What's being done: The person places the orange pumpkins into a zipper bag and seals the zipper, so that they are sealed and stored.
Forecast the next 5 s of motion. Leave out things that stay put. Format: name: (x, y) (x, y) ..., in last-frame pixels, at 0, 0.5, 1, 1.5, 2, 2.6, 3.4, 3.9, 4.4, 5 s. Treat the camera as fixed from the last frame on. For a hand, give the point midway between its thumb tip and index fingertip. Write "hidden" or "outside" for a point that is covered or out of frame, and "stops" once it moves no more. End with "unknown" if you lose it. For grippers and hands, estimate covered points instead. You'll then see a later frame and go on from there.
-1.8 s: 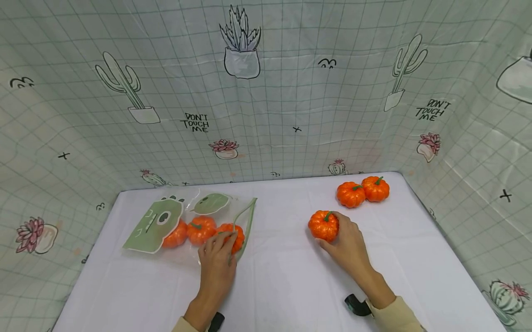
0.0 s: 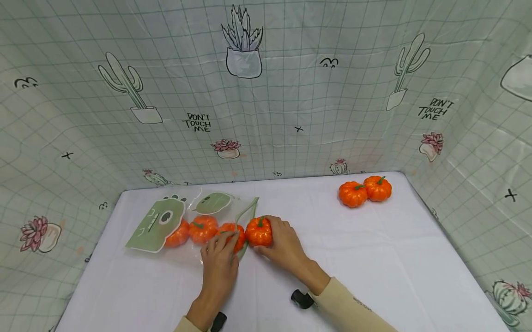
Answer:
small orange pumpkin: (259, 231) (253, 234) (244, 234) (246, 235) (244, 233) (239, 226) (237, 222) stops
right hand: (262, 231) (256, 233) (247, 233) (251, 232) (251, 232) (247, 228) (247, 223) (260, 224) (288, 220) (327, 209)

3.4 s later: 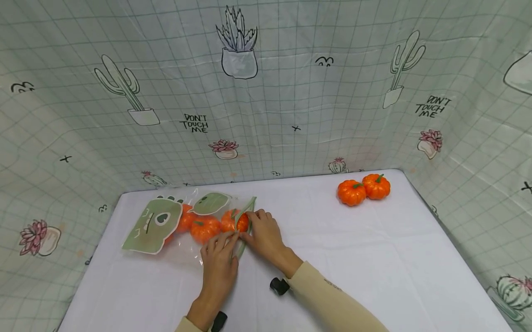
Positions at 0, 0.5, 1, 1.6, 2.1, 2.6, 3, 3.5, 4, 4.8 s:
small orange pumpkin: (351, 192) (351, 192) (351, 192) (351, 192) (351, 192) (351, 192) (350, 192) (350, 193) (341, 193) (330, 200)
right hand: (246, 223) (259, 224) (287, 219) (325, 208) (346, 204) (357, 200) (356, 199) (356, 197) (346, 193) (332, 200)

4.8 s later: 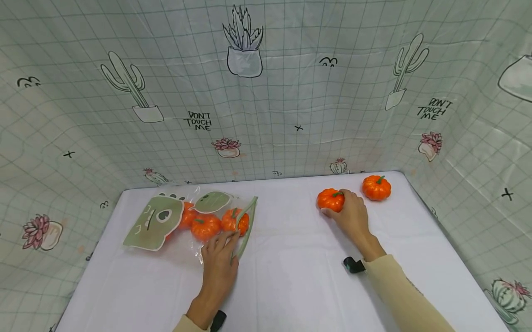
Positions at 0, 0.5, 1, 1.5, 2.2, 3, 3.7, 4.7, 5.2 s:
small orange pumpkin: (331, 200) (304, 209) (281, 220) (265, 223) (252, 229) (247, 232) (241, 224) (239, 217) (238, 216)
right hand: (333, 201) (307, 210) (284, 220) (268, 223) (255, 229) (253, 231) (249, 224) (249, 219) (258, 220)

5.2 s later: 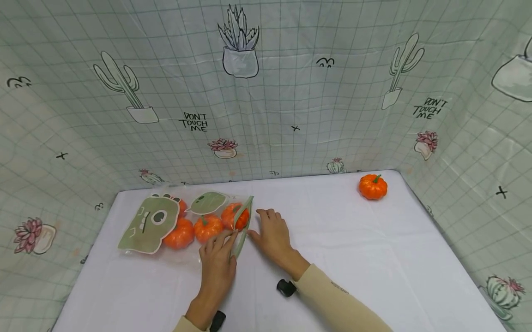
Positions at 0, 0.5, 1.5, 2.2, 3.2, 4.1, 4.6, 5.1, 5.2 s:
small orange pumpkin: (373, 187) (373, 187) (373, 187) (373, 187) (371, 187) (363, 187) (335, 194) (308, 208) (300, 212)
right hand: (255, 220) (286, 216) (345, 202) (371, 196) (374, 189) (365, 188) (338, 195) (311, 209) (304, 213)

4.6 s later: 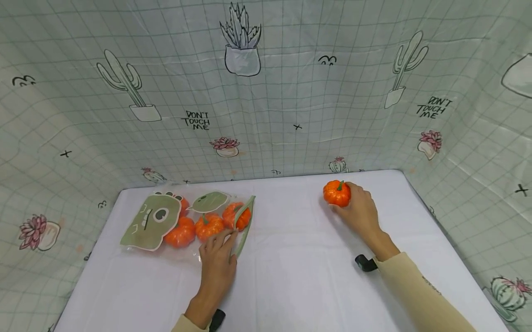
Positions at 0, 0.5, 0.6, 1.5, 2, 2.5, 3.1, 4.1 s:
small orange pumpkin: (337, 194) (309, 207) (302, 211) (268, 224) (260, 225) (250, 226) (242, 229) (236, 228)
right hand: (340, 195) (313, 209) (306, 212) (271, 224) (263, 225) (254, 227) (246, 228) (246, 227)

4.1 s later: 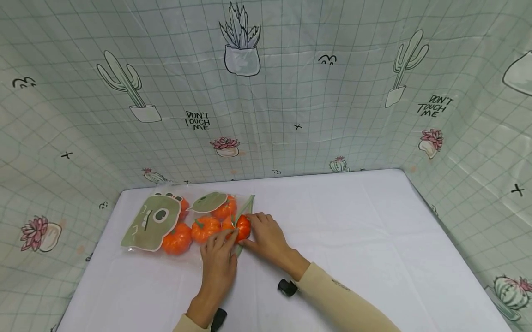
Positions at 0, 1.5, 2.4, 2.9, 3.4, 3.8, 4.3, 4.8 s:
small orange pumpkin: (237, 228) (232, 227) (230, 219) stops
left hand: (239, 240) (238, 240) (238, 240) (240, 243) (238, 252) (229, 249) (222, 254) (219, 260)
right hand: (246, 227) (245, 227) (247, 220) (254, 223) (258, 224) (257, 226) (247, 230) (238, 236)

